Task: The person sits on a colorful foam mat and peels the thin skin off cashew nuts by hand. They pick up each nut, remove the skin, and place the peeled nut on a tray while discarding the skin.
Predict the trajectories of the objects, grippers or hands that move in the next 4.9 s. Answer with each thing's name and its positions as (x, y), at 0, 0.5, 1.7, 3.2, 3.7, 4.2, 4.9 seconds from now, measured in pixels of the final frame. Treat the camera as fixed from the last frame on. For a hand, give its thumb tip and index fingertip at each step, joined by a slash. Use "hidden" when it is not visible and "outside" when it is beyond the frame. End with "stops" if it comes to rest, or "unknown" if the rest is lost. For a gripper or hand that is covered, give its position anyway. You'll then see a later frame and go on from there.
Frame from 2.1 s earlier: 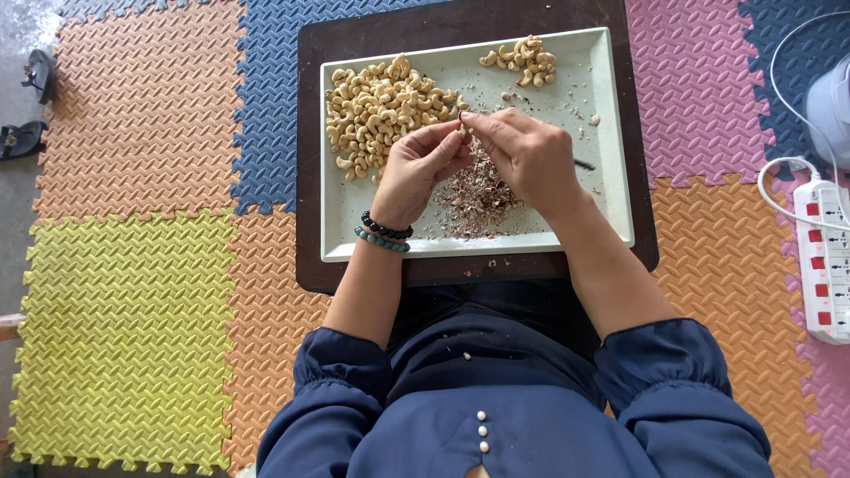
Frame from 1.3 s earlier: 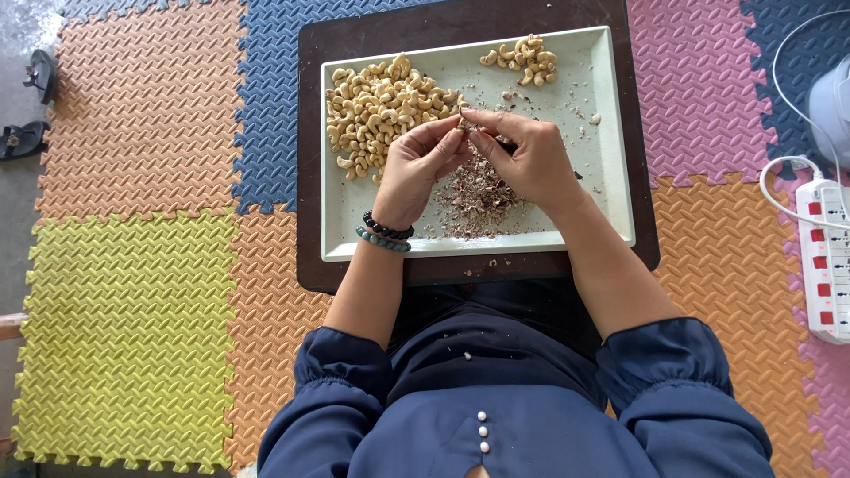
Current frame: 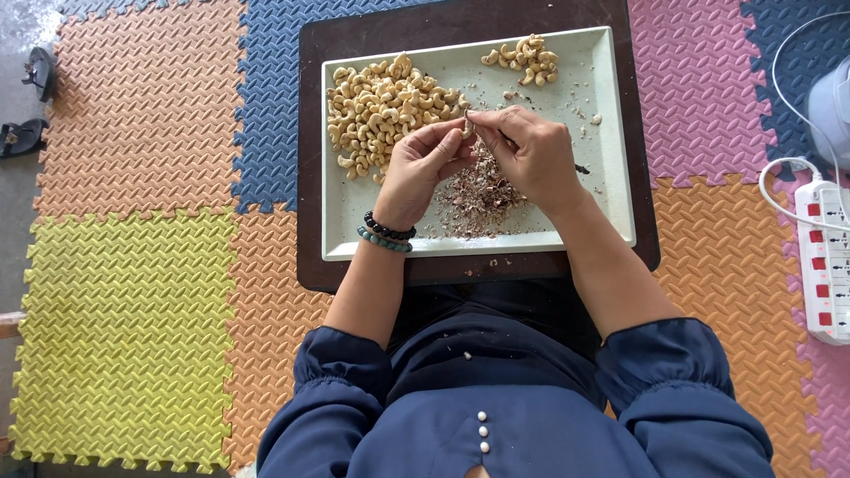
left hand: (458, 132)/(465, 119) (456, 131)/(460, 114) (457, 130)/(464, 116) (460, 127)/(457, 101) (456, 124)/(462, 113) (445, 124)/(460, 108) (450, 121)/(458, 115)
right hand: (476, 124)/(470, 120) (470, 127)/(465, 117) (480, 118)/(472, 110) (468, 133)/(465, 111) (479, 119)/(473, 106) (491, 108)/(484, 97) (468, 125)/(463, 115)

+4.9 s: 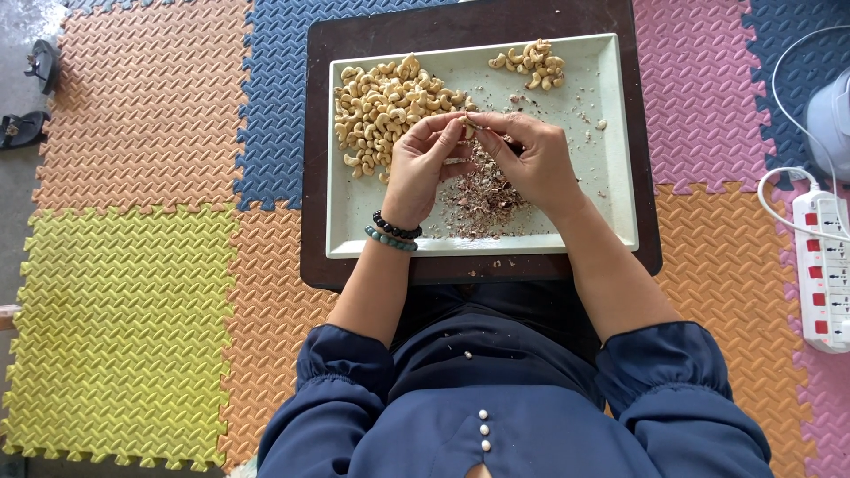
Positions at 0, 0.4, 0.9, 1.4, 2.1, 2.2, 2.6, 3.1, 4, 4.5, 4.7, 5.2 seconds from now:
small black-handled knife: (513, 143) (514, 148) (540, 128) (601, 100) (516, 140) (513, 143) (514, 146) (510, 146) (514, 143) (516, 142) (513, 145) (524, 148)
left hand: (455, 123)/(463, 117) (452, 123)/(461, 123) (444, 128)/(453, 131) (434, 114)/(427, 87) (454, 125)/(456, 109) (455, 125)/(457, 109) (458, 127)/(463, 114) (457, 129)/(461, 113) (466, 136)/(469, 111) (477, 139)/(468, 114) stops
right hand: (473, 128)/(468, 117) (472, 134)/(467, 124) (511, 111)/(499, 99) (538, 86)/(546, 41) (483, 123)/(473, 113) (476, 128)/(468, 116) (477, 136)/(470, 129) (476, 128)/(466, 124) (477, 142)/(471, 120) (482, 128)/(474, 114) (478, 133)/(471, 118) (482, 128)/(474, 121)

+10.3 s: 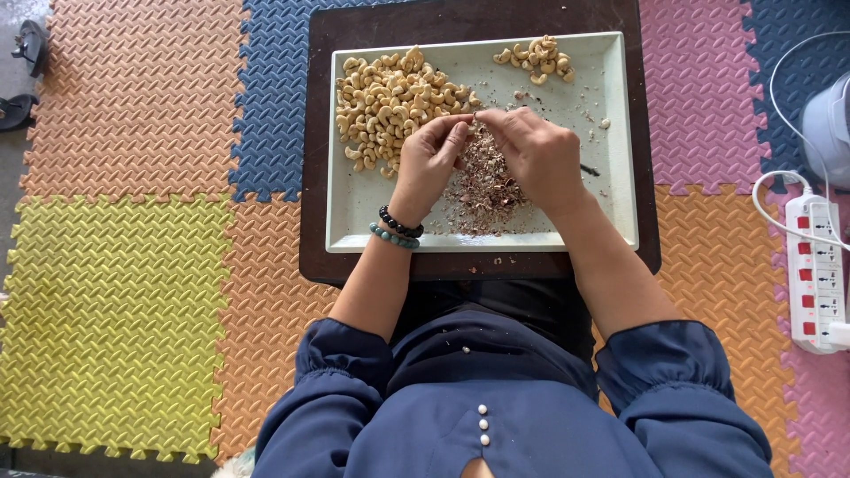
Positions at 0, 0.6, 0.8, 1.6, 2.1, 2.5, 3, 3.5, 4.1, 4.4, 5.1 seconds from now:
small black-handled knife: (534, 143) (599, 93) (592, 94) (517, 116) (534, 106) (524, 114) (528, 108) (512, 130) (527, 126) (519, 115) (594, 70)
left hand: (463, 126)/(472, 117) (476, 125)/(473, 120) (478, 128)/(479, 109) (476, 128)/(471, 109) (470, 125)/(475, 109) (473, 128)/(477, 117) (464, 122)/(468, 100) (460, 113)/(461, 97) (457, 110)/(461, 101) (470, 120)/(458, 100) (459, 113)/(462, 101)
right hand: (489, 127)/(482, 116) (540, 84)/(544, 24) (538, 78)/(538, 28) (473, 127)/(497, 59) (489, 119)/(517, 46) (485, 125)/(502, 57) (490, 118)/(507, 54) (473, 123)/(467, 102) (491, 108)/(480, 96) (492, 111)/(487, 84) (557, 63)/(562, 15)

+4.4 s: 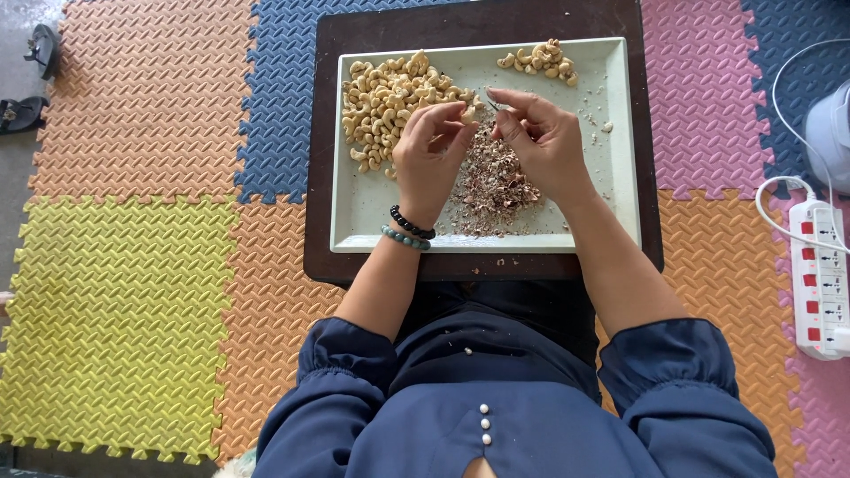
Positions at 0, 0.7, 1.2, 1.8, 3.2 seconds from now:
small black-handled knife: (522, 122) (597, 78) (522, 111) (513, 134) (514, 140)
cashew nut: hidden (564, 70) (480, 121) (474, 114) (470, 116)
left hand: (474, 127)/(462, 107) (463, 120)/(465, 108) (477, 136)/(475, 100) (465, 122)/(464, 102) (474, 129)/(454, 90)
right hand: (496, 118)/(491, 92) (560, 71)/(565, 23) (488, 118)/(497, 56) (478, 120)/(471, 102) (476, 129)/(474, 105)

